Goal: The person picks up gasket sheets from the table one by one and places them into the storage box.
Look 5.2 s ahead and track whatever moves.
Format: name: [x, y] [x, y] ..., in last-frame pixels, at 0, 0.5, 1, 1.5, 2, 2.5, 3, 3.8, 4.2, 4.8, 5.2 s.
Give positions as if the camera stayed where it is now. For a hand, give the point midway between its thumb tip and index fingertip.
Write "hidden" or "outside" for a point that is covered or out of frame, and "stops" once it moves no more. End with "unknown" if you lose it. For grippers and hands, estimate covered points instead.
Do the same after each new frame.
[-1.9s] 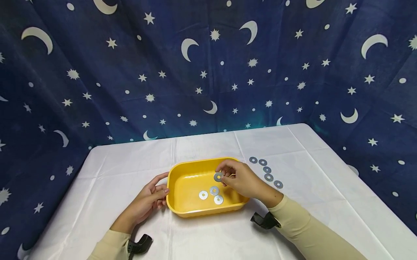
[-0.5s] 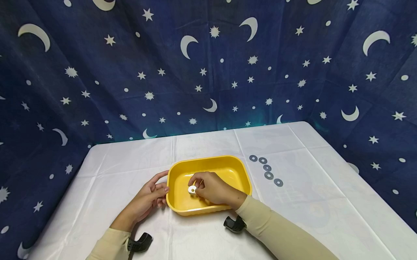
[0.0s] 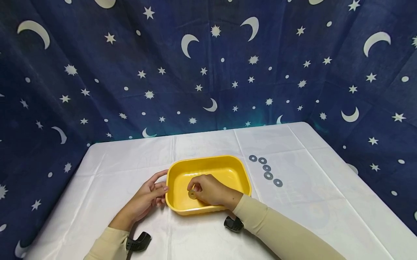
right hand: [192, 194] [194, 195] [193, 193] [198, 182] [221, 179] [244, 166] [263, 160] [270, 167] stops

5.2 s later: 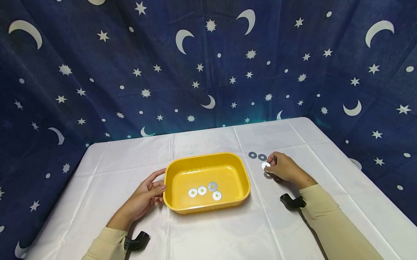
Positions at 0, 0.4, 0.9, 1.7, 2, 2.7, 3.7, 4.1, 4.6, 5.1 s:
silver metal washer: [266, 166] [265, 166] [256, 161] [227, 165] [219, 167] [205, 179] stops
right hand: [269, 166] [267, 164] [259, 160] [230, 164] [222, 166] [208, 178] [208, 181] [207, 178] [216, 163] [236, 154]

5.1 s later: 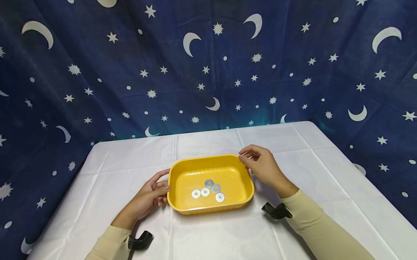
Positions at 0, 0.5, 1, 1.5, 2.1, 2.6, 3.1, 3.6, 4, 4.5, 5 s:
silver metal washer: [265, 160] [265, 160] [265, 160] [265, 160] [266, 162] [265, 163] [266, 164] [265, 165] [262, 165] [256, 158] [249, 157]
right hand: [240, 157] [255, 150] [266, 152] [268, 158] [268, 162] [268, 164] [268, 165] [267, 165] [264, 163] [258, 157] [250, 156]

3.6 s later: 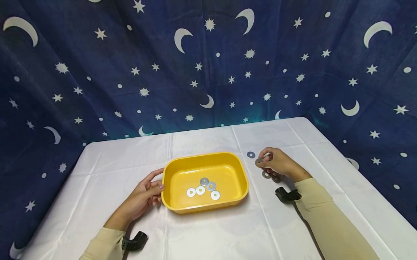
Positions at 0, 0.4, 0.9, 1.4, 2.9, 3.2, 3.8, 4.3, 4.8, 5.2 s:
silver metal washer: [259, 162] [256, 163] [250, 155] [242, 154] [196, 192] [198, 197] [199, 199] stops
right hand: [262, 162] [258, 160] [252, 154] [245, 153] [196, 192] [198, 195] [198, 196] [197, 193] [205, 175] [227, 156]

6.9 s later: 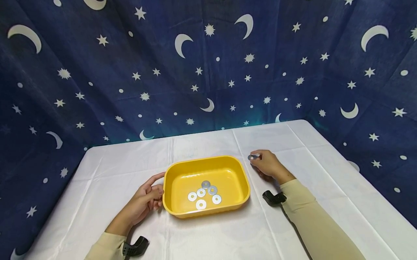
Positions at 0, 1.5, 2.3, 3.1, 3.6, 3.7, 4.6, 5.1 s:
silver metal washer: [252, 157] [253, 164] [246, 157] [227, 163] [212, 175] [209, 177] [188, 189] [194, 185]
right hand: [253, 158] [254, 164] [246, 156] [228, 162] [214, 174] [212, 176] [190, 189] [194, 184]

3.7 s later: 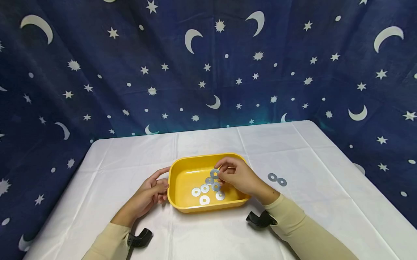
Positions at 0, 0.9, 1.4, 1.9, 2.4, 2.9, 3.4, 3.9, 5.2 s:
silver metal washer: [215, 174] [194, 185] [199, 182] stops
right hand: [218, 173] [195, 185] [200, 180] [201, 181] [200, 172] [224, 164] [253, 157] [265, 162] [276, 178]

